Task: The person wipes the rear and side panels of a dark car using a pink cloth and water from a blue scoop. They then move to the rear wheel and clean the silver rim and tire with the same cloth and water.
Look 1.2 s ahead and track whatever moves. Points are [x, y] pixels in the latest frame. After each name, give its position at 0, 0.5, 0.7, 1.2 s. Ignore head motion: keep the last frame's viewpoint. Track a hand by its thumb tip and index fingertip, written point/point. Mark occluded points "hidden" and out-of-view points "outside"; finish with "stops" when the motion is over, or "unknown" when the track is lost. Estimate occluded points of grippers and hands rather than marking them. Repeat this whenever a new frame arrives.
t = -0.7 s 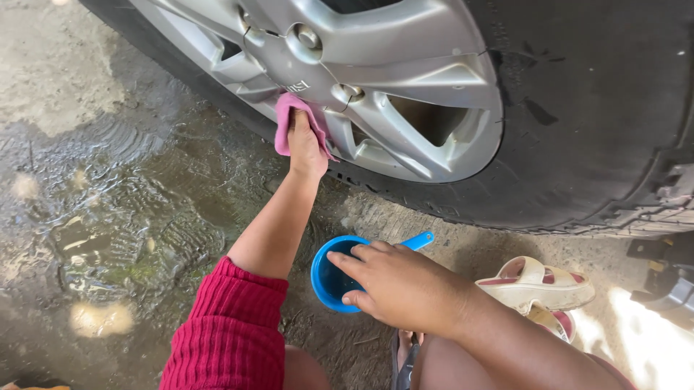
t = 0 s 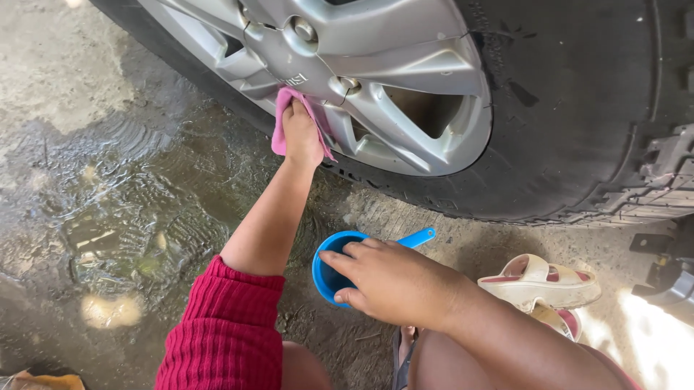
pink cloth: [291, 115] [282, 116] [290, 120] [311, 131]
left hand: [298, 102]/[309, 93] [299, 90]/[306, 94] [295, 104]/[302, 104] [352, 123]/[349, 127]
right hand: [340, 298]/[323, 257] [319, 245]/[317, 218] [320, 240]/[321, 217] [326, 261]/[336, 247]

